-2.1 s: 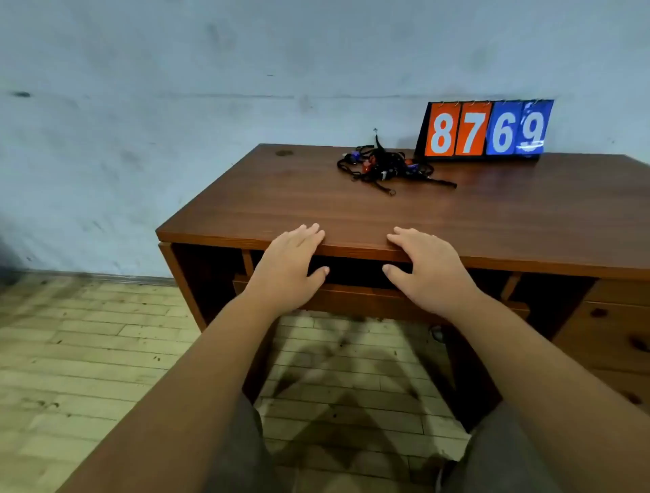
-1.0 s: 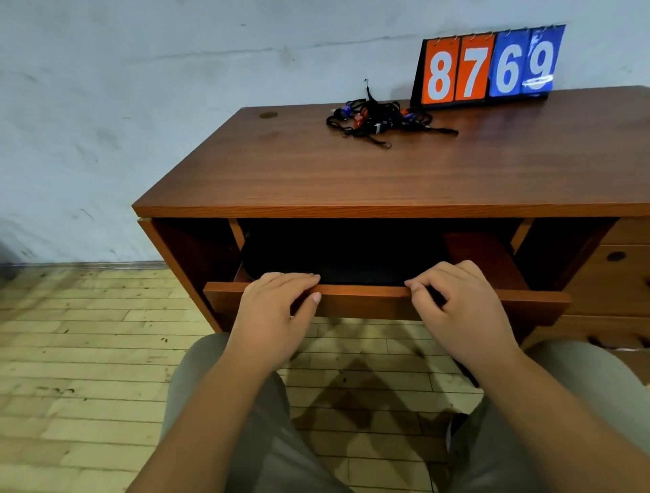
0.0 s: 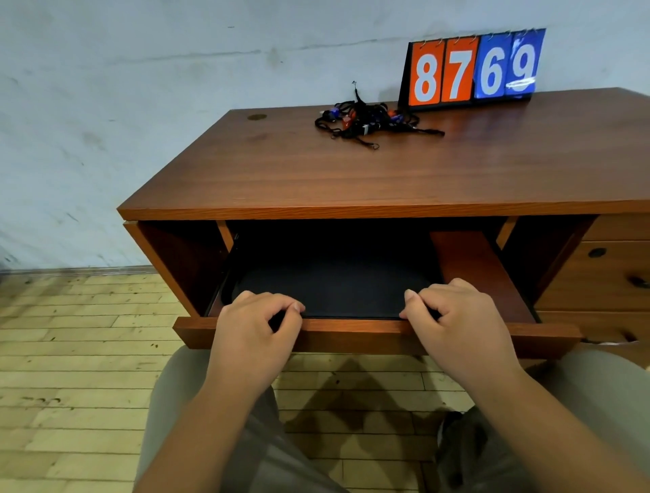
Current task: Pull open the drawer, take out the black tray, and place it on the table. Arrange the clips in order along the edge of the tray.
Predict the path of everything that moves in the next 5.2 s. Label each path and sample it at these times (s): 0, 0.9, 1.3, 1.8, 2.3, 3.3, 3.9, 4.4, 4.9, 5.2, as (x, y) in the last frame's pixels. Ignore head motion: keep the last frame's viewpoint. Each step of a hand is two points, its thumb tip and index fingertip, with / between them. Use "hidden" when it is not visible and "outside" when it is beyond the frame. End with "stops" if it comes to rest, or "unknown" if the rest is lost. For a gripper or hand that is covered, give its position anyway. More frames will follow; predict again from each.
wooden sliding drawer: (366, 333) (353, 354) (353, 354) (353, 354) (353, 354) (353, 354) (353, 354) (353, 354) (353, 354) (359, 326)
black plastic tray: (333, 274) (341, 280) (335, 281) (338, 282) (341, 298) (354, 179) (346, 176) stops
left hand: (288, 303)/(305, 305) (249, 257)/(245, 238) (227, 253)/(235, 244) (231, 244)/(233, 240) (203, 253)/(227, 248) (224, 136)/(245, 156) (221, 131)/(255, 157) (207, 137)/(246, 157) (243, 211)/(260, 202) (329, 359)/(322, 294)
right hand: (413, 293)/(416, 328) (432, 250)/(435, 235) (434, 252)/(434, 237) (443, 241)/(447, 231) (470, 250)/(475, 279) (457, 115)/(450, 146) (476, 105)/(439, 150) (494, 108)/(450, 145) (451, 198)/(433, 186) (393, 353)/(374, 293)

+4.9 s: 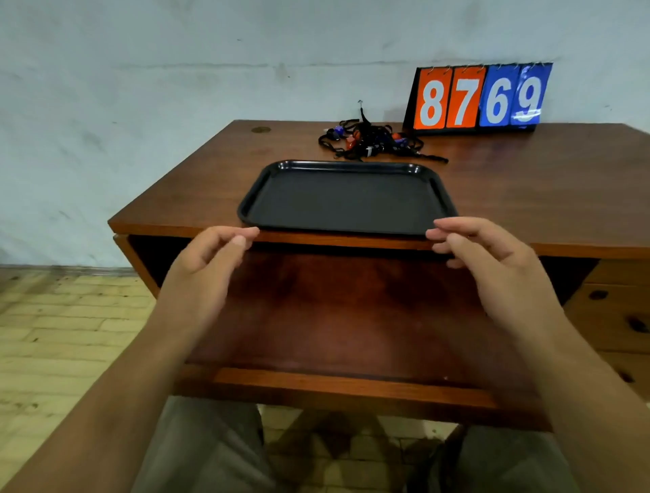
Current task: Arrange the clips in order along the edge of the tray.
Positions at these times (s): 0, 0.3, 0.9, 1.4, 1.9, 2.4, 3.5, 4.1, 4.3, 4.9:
wooden sliding drawer: (355, 351) (351, 358) (348, 323) (352, 302) (354, 293) (251, 268) stops
black whistle-shaped clip: hidden hidden hidden hidden hidden hidden hidden (332, 133) (330, 133) (332, 119)
left hand: (237, 238)/(256, 229) (317, 406)/(314, 328) (327, 349)/(319, 295) (313, 342)/(322, 278) (314, 328)/(318, 266) (313, 292)/(326, 277) (332, 129)/(336, 130) (322, 134)/(332, 117) (323, 136)/(330, 121) (332, 123)/(335, 116)
right hand: (454, 239)/(436, 225) (385, 404)/(369, 333) (376, 347)/(363, 309) (382, 337)/(368, 288) (377, 337)/(377, 275) (393, 298)/(380, 277) (375, 123)/(367, 123) (373, 149)/(361, 143) (373, 150)/(364, 145) (370, 139)/(369, 134)

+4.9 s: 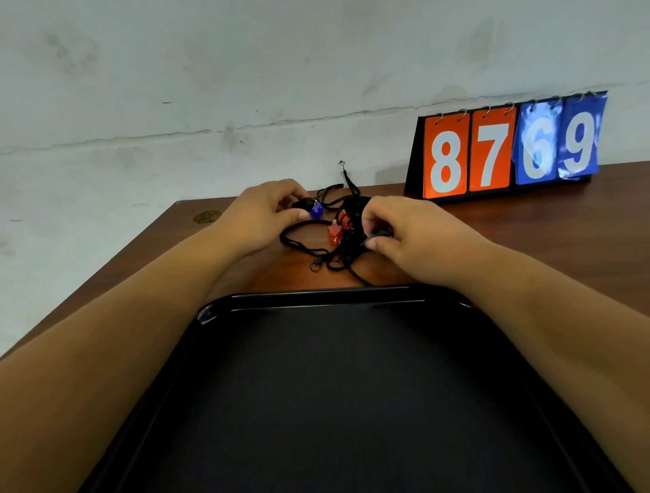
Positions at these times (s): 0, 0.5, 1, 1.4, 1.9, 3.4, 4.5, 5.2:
black whistle-shaped clip: (303, 205) (271, 242) (218, 309) (221, 334) (217, 335) (222, 332) (218, 336) (218, 336)
black whistle-shaped clip: (378, 238) (379, 221) (251, 322) (252, 342) (257, 333) (245, 327) (244, 333) (244, 333)
left hand: (303, 212)/(307, 200) (265, 235)/(251, 220) (217, 284)/(228, 261) (231, 308)/(225, 303) (220, 303)/(218, 305) (219, 313)/(223, 306) (263, 206)/(272, 218) (306, 207)/(315, 179)
right hand: (367, 242)/(364, 235) (372, 226)/(369, 216) (261, 297)/(249, 299) (256, 315)/(241, 317) (263, 312)/(248, 295) (248, 314)/(239, 300) (370, 195)/(356, 203) (345, 236)/(327, 216)

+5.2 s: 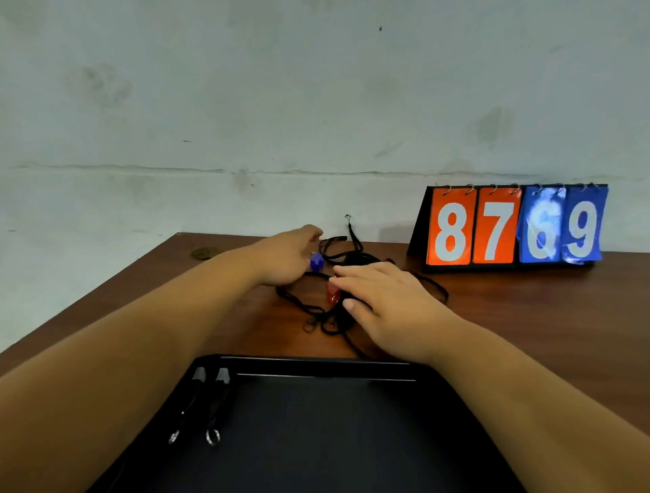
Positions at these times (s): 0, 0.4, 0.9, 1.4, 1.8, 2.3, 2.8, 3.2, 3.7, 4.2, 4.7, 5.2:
blue whistle-shaped clip: (317, 261) (313, 262) (309, 263) (310, 239) (273, 278) (268, 356) (254, 389) (255, 402) (253, 407) (252, 404) (250, 406) (247, 412)
red whistle-shaped clip: (333, 291) (335, 296) (337, 306) (338, 314) (337, 312) (347, 283) (326, 348) (297, 410) (292, 407) (287, 401) (283, 406) (277, 410)
left hand: (307, 258)/(319, 231) (308, 258)/(323, 249) (299, 263)/(309, 246) (306, 235)/(313, 233) (271, 273)/(279, 255) (267, 344)/(267, 323) (256, 370)/(263, 349) (257, 382)/(263, 362) (260, 389)/(263, 376) (253, 374)/(264, 359) (253, 385)/(267, 361) (248, 393)/(267, 359)
right hand: (344, 298)/(328, 273) (346, 293)/(328, 284) (340, 305)/(336, 307) (348, 298)/(327, 278) (335, 323)/(329, 313) (346, 293)/(331, 261) (306, 344)/(301, 317) (274, 401)/(281, 373) (284, 377)/(282, 375) (290, 361)/(281, 355) (281, 388)/(274, 368) (275, 388)/(269, 365)

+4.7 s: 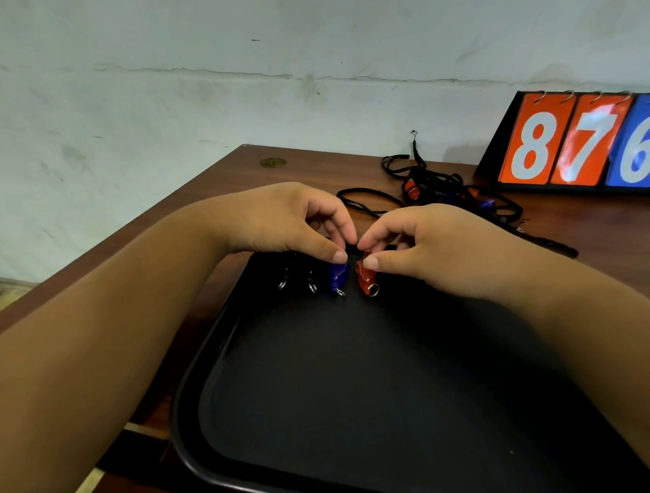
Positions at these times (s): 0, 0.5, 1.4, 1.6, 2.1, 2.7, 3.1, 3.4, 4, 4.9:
red whistle-shaped clip: (411, 189) (411, 189) (411, 189) (411, 189) (411, 189) (413, 193) (419, 184) (420, 156) (385, 203) (378, 263)
blue whistle-shaped clip: (486, 204) (486, 204) (486, 204) (486, 204) (486, 204) (492, 206) (495, 199) (518, 186) (461, 179) (405, 281)
left hand: (341, 256)/(351, 240) (338, 261)/(353, 238) (338, 212)/(347, 213) (328, 201)/(336, 201) (410, 172)/(418, 177) (417, 186)/(417, 181) (417, 193)/(420, 178) (417, 170)/(427, 142) (377, 211)/(393, 177) (386, 256)/(385, 234)
right hand: (367, 260)/(359, 245) (362, 259)/(354, 244) (418, 177)/(397, 201) (450, 151)/(421, 177) (534, 188)/(515, 190) (501, 205)/(486, 197) (495, 203)/(499, 194) (506, 188)/(509, 163) (469, 180)/(464, 161) (412, 258)/(384, 254)

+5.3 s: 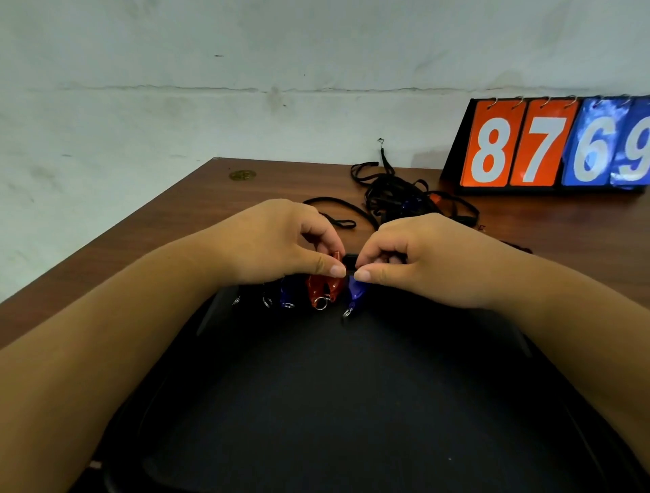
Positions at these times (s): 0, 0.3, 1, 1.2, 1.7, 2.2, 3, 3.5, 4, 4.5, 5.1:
left hand: (342, 269)/(345, 257) (346, 264)/(346, 261) (342, 255)/(345, 261) (340, 255)/(344, 265) (332, 241)/(343, 258) (330, 230)/(340, 248) (330, 237)/(338, 251) (367, 215)/(372, 222) (404, 186)/(409, 192) (409, 209)/(413, 193) (414, 211)/(400, 207)
right hand: (359, 271)/(353, 268) (360, 264)/(352, 264) (363, 266)/(355, 267) (364, 265)/(358, 270) (365, 263)/(355, 267) (365, 265)/(354, 268) (383, 231)/(371, 239) (478, 184)/(463, 190) (475, 199)/(455, 183) (454, 211)/(432, 190) (469, 195)/(447, 198)

